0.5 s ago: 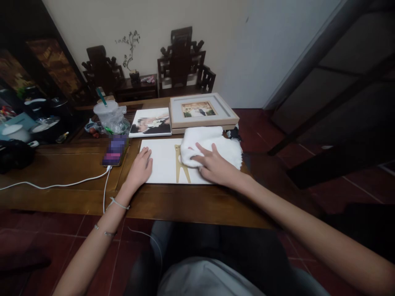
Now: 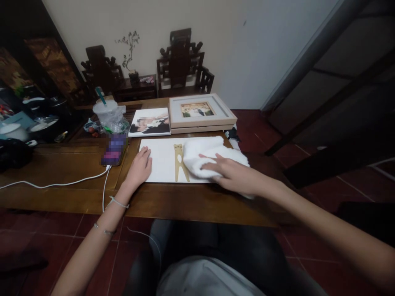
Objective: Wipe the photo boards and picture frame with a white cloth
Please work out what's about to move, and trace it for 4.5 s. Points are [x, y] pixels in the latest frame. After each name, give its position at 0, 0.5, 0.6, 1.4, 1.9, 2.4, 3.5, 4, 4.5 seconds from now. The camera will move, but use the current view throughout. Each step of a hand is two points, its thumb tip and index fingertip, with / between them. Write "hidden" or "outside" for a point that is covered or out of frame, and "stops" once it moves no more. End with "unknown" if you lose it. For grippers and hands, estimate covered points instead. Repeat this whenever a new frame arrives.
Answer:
white cloth: [211, 157] [196, 152] [197, 164] [188, 150] [183, 156] [181, 157] [166, 170] [172, 139] [170, 138]
left hand: [150, 158]/[153, 151] [150, 158]/[152, 151] [151, 158]/[152, 151] [151, 158]/[152, 151] [150, 158]/[152, 151] [149, 158]/[153, 150] [141, 146]/[145, 143] [151, 157]/[153, 149] [152, 158]/[153, 150]
right hand: [216, 177]/[197, 173] [188, 175]/[175, 169] [193, 191]/[179, 186] [180, 170]/[168, 166] [188, 174]/[175, 174] [171, 182]/[160, 175] [168, 192]/[158, 196] [164, 146]/[154, 149] [171, 136]/[169, 143]

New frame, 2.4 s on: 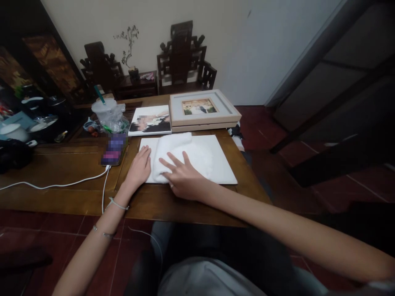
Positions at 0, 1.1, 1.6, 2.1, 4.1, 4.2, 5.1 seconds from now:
white cloth: [182, 157] [167, 171] [173, 138] [171, 137] hidden [205, 150] [199, 153]
left hand: [149, 157]/[153, 149] [140, 146]/[145, 142] [152, 156]/[153, 148] stops
right hand: [172, 183]/[160, 176] [169, 194]/[158, 197] [165, 146]/[154, 148] [171, 135]/[169, 142] unknown

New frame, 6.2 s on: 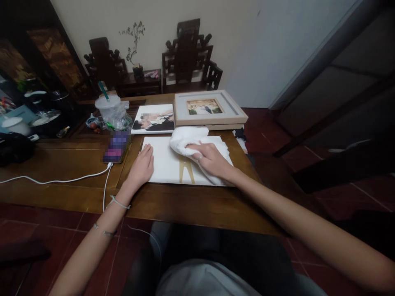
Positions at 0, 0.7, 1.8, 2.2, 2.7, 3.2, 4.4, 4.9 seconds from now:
white cloth: [197, 148] [188, 175] [182, 152] [165, 152] [182, 148] [156, 139] [212, 141] [216, 157]
left hand: [152, 157]/[154, 149] [152, 157]/[154, 149] [152, 157]/[154, 149] [137, 144]/[144, 138] [152, 152]/[156, 148] [153, 157]/[156, 149] stops
right hand: [191, 153]/[180, 156] [197, 201]/[180, 202] [185, 165]/[175, 167] [157, 174]/[148, 172] [182, 163]/[174, 166] [147, 137]/[149, 137] [217, 143]/[211, 146] [224, 168]/[212, 169]

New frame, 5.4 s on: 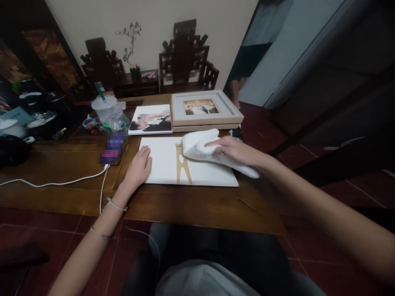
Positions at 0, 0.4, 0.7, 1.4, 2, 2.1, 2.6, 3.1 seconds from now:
white cloth: [207, 147] [196, 148] [199, 179] [190, 151] [185, 142] [184, 139] [182, 179] [172, 142]
left hand: [150, 158]/[151, 150] [151, 157]/[154, 150] [151, 158]/[154, 151] [151, 157]/[154, 150] [149, 157]/[152, 149] [149, 157]/[153, 149] [149, 158]/[152, 149] [145, 150]/[148, 143]
right hand: [213, 150]/[205, 155] [183, 170]/[172, 166] [203, 211]/[185, 212] [179, 177]/[168, 171] [176, 159]/[167, 157] [172, 155]/[164, 151] [183, 209]/[171, 210] [159, 160]/[152, 155]

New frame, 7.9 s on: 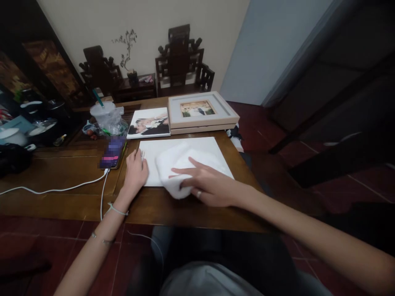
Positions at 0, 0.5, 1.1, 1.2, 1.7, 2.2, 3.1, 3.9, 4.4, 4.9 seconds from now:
white cloth: [187, 167] [217, 156] [186, 133] [260, 128] [247, 179] [235, 134] [227, 170] stops
large dark wedding photo board with white back and gold stand: [183, 163] [181, 161] [170, 144] [203, 119] [191, 171] [161, 191] [143, 183] [136, 150] [145, 131] [146, 136]
small white couple photo board: [149, 123] [149, 123] [149, 123] [149, 123] [149, 123] [149, 123] [147, 123] [143, 114] [141, 116] [146, 119]
left hand: [144, 159]/[144, 150] [134, 149]/[135, 142] [111, 144]/[121, 132] [141, 160]/[137, 149] [153, 206]/[149, 191] [132, 231]/[121, 209] [128, 221]/[117, 227] [125, 174]/[120, 176] [140, 138]/[130, 145] [144, 136]/[147, 141]
right hand: [194, 191]/[178, 192] [215, 176]/[203, 175] [190, 168]/[186, 169] [208, 142]/[231, 160] [220, 142]/[224, 148] [235, 163]/[233, 162] [156, 134]/[155, 134] [160, 115]/[155, 115] [159, 116]/[154, 116] [159, 127]/[154, 126]

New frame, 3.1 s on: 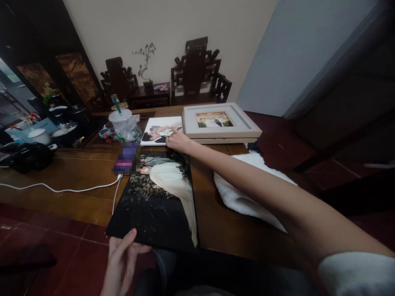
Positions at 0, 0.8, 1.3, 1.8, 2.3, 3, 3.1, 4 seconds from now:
white cloth: [252, 189] [252, 189] [252, 189] [252, 189] [252, 189] [257, 181] [257, 180] [263, 125]
large dark wedding photo board with white back and gold stand: [158, 193] [154, 160] [162, 140] [160, 143] [160, 143] [166, 141] stops
small white couple photo board: [162, 131] [159, 121] [157, 123] [162, 126] stops
left hand: [141, 232]/[129, 235] [140, 182]/[135, 183] [155, 146]/[145, 152] [158, 143]/[160, 147] [156, 141]/[153, 146] [160, 135]/[156, 139] [159, 135]/[156, 138] [194, 121]/[183, 123]
right hand: [170, 142]/[170, 141] [177, 124]/[171, 123] [175, 125]/[170, 124] [174, 135]/[169, 133] [174, 137]/[173, 137] [261, 211]/[236, 198] [254, 207]/[233, 195] [248, 117]/[255, 113]

